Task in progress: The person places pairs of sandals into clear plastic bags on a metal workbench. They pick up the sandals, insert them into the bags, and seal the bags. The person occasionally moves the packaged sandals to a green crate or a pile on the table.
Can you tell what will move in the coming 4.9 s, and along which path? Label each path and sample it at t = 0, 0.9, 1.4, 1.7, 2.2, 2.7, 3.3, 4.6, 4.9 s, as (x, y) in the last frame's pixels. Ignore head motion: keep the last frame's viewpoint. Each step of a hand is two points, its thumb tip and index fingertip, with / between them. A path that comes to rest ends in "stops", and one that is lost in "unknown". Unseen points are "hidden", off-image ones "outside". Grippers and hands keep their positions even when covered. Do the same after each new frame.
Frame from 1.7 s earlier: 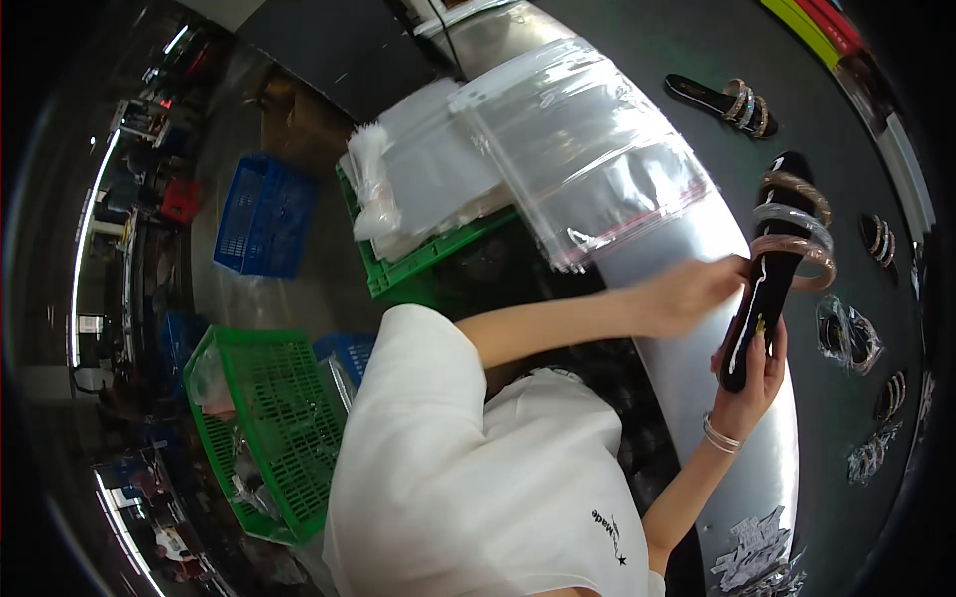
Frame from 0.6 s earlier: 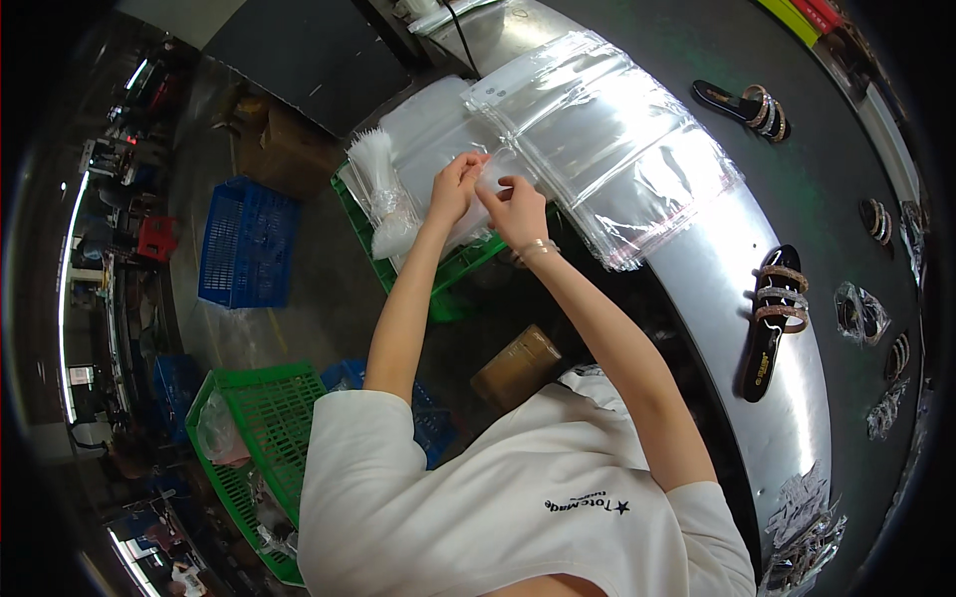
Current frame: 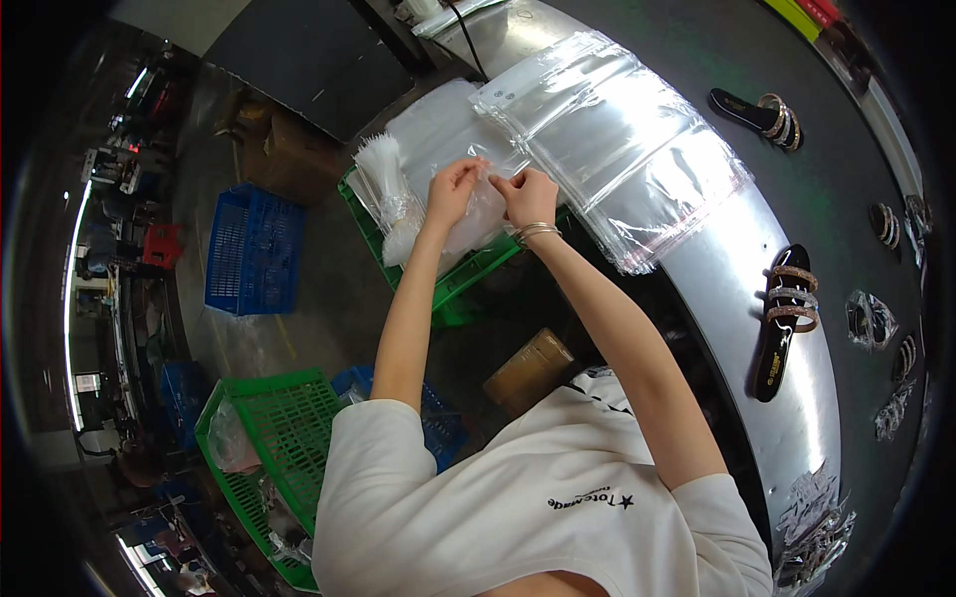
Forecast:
black sandal with glitter straps: (784, 321) (784, 321) (784, 321) (781, 316) (779, 353) (807, 349) (849, 372) hidden (818, 215)
small clear plastic bag: (451, 167) (276, 39) (703, 181) (796, 253) (762, 269) (895, 269) (911, 393) hidden (843, 235)
left hand: (478, 170)/(483, 165) (248, 53)/(256, 38) (633, 132)/(644, 143) (772, 190)/(760, 216) (791, 269)/(788, 276) (845, 323)/(848, 316) (868, 409)/(873, 406) (832, 408)/(839, 390) (848, 215)/(846, 200)
right hand: (493, 180)/(512, 191) (490, 191)/(493, 167) (720, 200)/(729, 201) (772, 352)/(800, 351) (772, 413)/(793, 391) (787, 398)/(812, 382) (822, 423)/(844, 423) (791, 494)/(791, 502) (792, 505)/(791, 506)

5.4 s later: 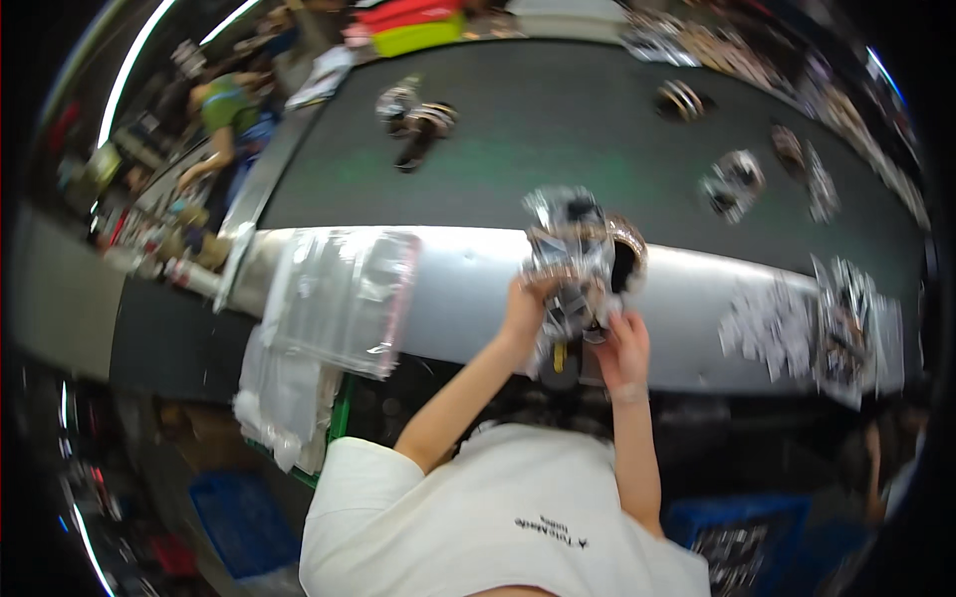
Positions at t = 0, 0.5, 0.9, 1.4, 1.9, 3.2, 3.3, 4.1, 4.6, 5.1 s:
black sandal with glitter straps: (565, 284) (421, 276) (417, 320) (416, 336) (512, 303) (596, 220) (597, 213) (561, 239) (536, 270) (536, 270)
small clear plastic bag: (563, 261) (411, 258) (417, 325) (418, 343) (515, 324) (593, 222) (593, 215) (561, 239) (536, 268) (536, 268)
black sandal with glitter straps: (618, 276) (507, 216) (468, 275) (481, 292) (563, 273) (652, 208) (649, 215) (607, 237) (603, 255) (603, 255)
small white packet: (609, 309) (525, 312) (460, 313) (471, 317) (557, 298) (645, 225) (638, 222) (612, 265) hidden hidden
large clear self-seal bag: (341, 298) (341, 298) (338, 298) (376, 266) (485, 222) (609, 180) (614, 183) (568, 231) (575, 261) (567, 278)
left hand: (553, 270)/(560, 261) (425, 278)/(425, 257) (351, 285)/(351, 284) (397, 264)/(397, 261) (513, 248)/(515, 239) (552, 320)/(587, 305) (560, 323)/(592, 306) (549, 297)/(553, 297) (508, 332)/(522, 348) (506, 352)/(522, 358)
right hand: (616, 316)/(617, 316) (478, 283)/(479, 267) (461, 315)/(484, 295) (471, 318)/(472, 312) (560, 302)/(563, 286) (642, 233)/(630, 235) (634, 232)/(636, 231) (600, 282)/(612, 251) (512, 356)/(524, 348) (550, 402)/(558, 394)

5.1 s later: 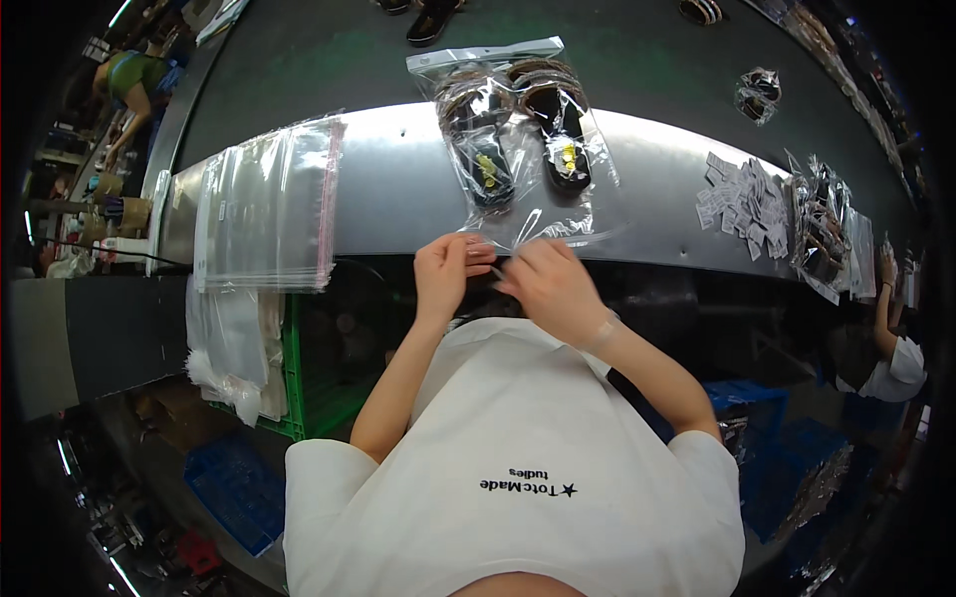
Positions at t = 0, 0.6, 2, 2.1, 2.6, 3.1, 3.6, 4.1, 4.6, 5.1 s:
large clear self-seal bag: (518, 149) (511, 158) (820, 225) stops
black sandal with glitter straps: (433, 15) (433, 15) (462, 8) (478, 15) (552, 173) (559, 156) (564, 144) (457, 97) (450, 93) (381, 180)
plastic-wrapped black sandal: outside outside outside outside outside (448, 23) (470, 138) (412, 116) (402, 124) (363, 218)
small white packet: hidden hidden hidden hidden hidden (560, 203) (555, 198) (466, 156) (451, 134) (394, 200)
large clear self-seal bag: (269, 206) (269, 206) (269, 206) (269, 206) (269, 206) (269, 206) (269, 206) (269, 206) (255, 215) (256, 222)
left hand: (457, 235)/(477, 241) (442, 256)/(453, 245) (476, 40)/(485, 26) (513, 44)/(516, 31) (457, 15)/outside (446, 0)/outside (457, 131)/(426, 97) (418, 123)/(374, 112) (333, 224)/(306, 201) (290, 194)/(282, 182)
right hand: (516, 288)/(525, 278) (605, 247)/(598, 245) (846, 247)/(857, 248) (804, 209)/(812, 204) (773, 192)/(775, 190) (563, 212)/(582, 212) (560, 208)/(606, 183) (471, 163)/(482, 150) (450, 141)/(463, 124) (391, 205)/(425, 179)

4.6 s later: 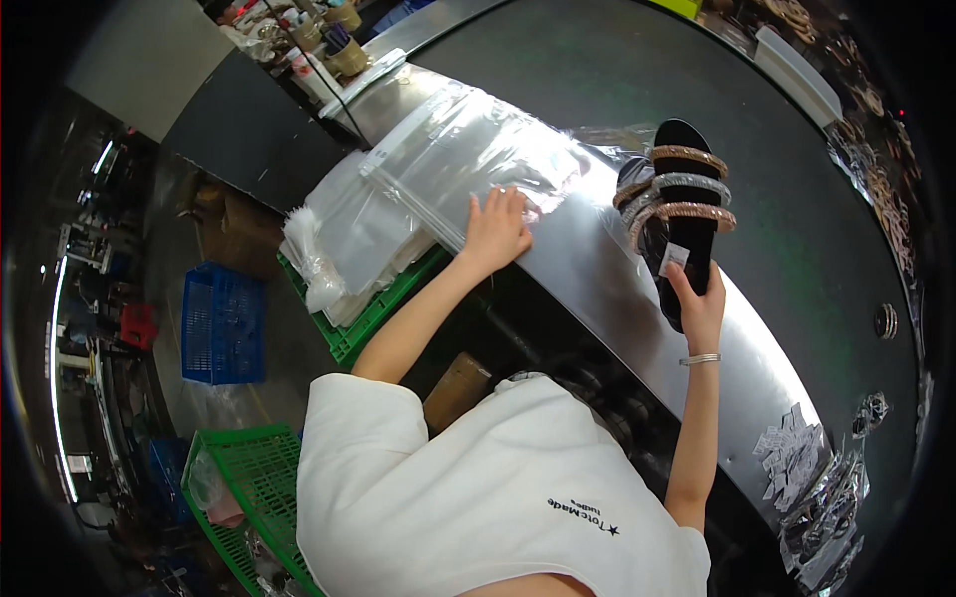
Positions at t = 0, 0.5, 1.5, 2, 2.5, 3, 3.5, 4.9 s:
black sandal with glitter straps: (686, 221) (585, 232) (550, 231) (618, 212) (754, 253) (728, 272) (721, 277) (810, 436)
plastic-wrapped black sandal: (639, 212) (550, 248) (510, 236) (576, 204) (680, 225) (671, 247) (667, 258) (794, 376)
small white packet: (674, 260) (590, 262) (566, 244) (631, 244) (732, 286) (722, 283) hidden hidden
large clear self-seal bag: (471, 164) (460, 167) (502, 153) (611, 160) (719, 218) (694, 266) (690, 281) (822, 389)
left hand: (525, 230)/(520, 194) (507, 175)/(508, 160) (499, 155)/(501, 153) (627, 290)/(642, 286) (663, 350)/(681, 315) (645, 308)/(647, 297) (612, 331)/(615, 350) (759, 410)/(739, 410)
right hand: (672, 267)/(684, 259) (590, 265)/(620, 264) (558, 252)/(558, 260) (627, 259)/(635, 257) (731, 286)/(722, 292) (691, 312)/(726, 294) (608, 360)/(622, 357) (763, 514)/(780, 489)

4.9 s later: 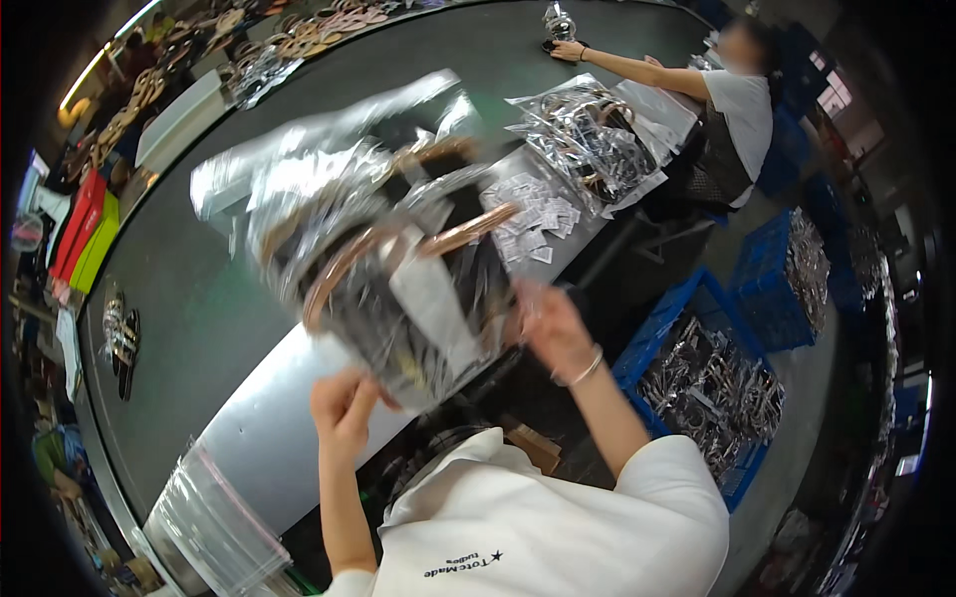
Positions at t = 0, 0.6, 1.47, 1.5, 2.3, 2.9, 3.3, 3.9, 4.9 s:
black sandal with glitter straps: (448, 239) (616, 57) hidden hidden hidden hidden hidden hidden hidden
plastic-wrapped black sandal: (358, 291) (542, 79) hidden hidden hidden hidden hidden hidden hidden
large clear self-seal bag: (381, 239) (564, 87) (590, 138) stops
black sandal with glitter straps: (128, 352) (128, 352) (128, 352) (128, 352) (232, 321) (360, 317) (320, 299) (348, 284) (225, 420)
plastic-wrapped black sandal: (113, 321) (113, 321) (113, 321) (113, 321) (113, 321) (141, 294) (225, 364) (292, 347) (231, 441)
small white packet: hidden hidden hidden hidden hidden hidden (317, 380) hidden (254, 476)
left hand: (367, 382)/(371, 403) (222, 308)/(165, 246) (165, 386)/(149, 384) (163, 378)/(146, 376) (153, 325)/(165, 320) (121, 329)/(117, 324) (141, 405)/(136, 374) (262, 390)/(240, 383) (210, 516)/(201, 510)
right hand: (534, 319)/(513, 278) (633, 71)/(629, 69) (511, 203)/(514, 184) (512, 207)/(516, 190) (532, 204)/(539, 202) (504, 210)/(509, 205) (322, 372)/(325, 366) (367, 363)/(380, 327) (252, 483)/(237, 451)

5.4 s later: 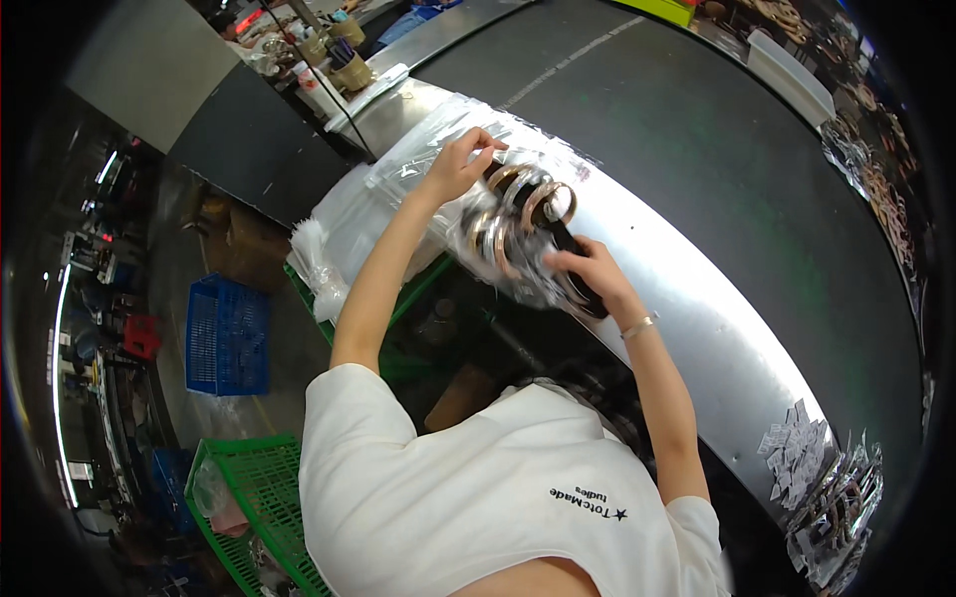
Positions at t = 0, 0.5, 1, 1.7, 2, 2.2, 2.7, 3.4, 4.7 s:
black sandal with glitter straps: (548, 231) (614, 227) (721, 219) (729, 305) (747, 315) (739, 326) (739, 326) (716, 355) hidden
plastic-wrapped black sandal: (505, 254) (578, 218) (699, 206) (687, 291) (693, 290) (693, 290) (693, 290) (669, 307) hidden
small white packet: (550, 261) (591, 249) (700, 241) hidden hidden hidden hidden hidden hidden
large clear self-seal bag: (485, 172) (594, 136) (704, 168) (704, 297) (704, 310) (702, 310) (697, 320) (669, 307) hidden
left hand: (493, 149)/(498, 147) (548, 245)/(566, 216) (626, 288)/(651, 282) (674, 352)/(667, 313) (639, 339)/(638, 350) (623, 336)/(627, 351) (617, 341)/(620, 355) (605, 311)/(610, 308) (343, 324)/(339, 315)
right hand: (547, 260)/(555, 258) (593, 251)/(609, 231) (706, 235)/(711, 227) (701, 329)/(737, 309) (681, 358)/(698, 351) (612, 359)/(623, 356) (612, 392)/(625, 385) (700, 397)/(695, 398) (857, 506)/(867, 513)

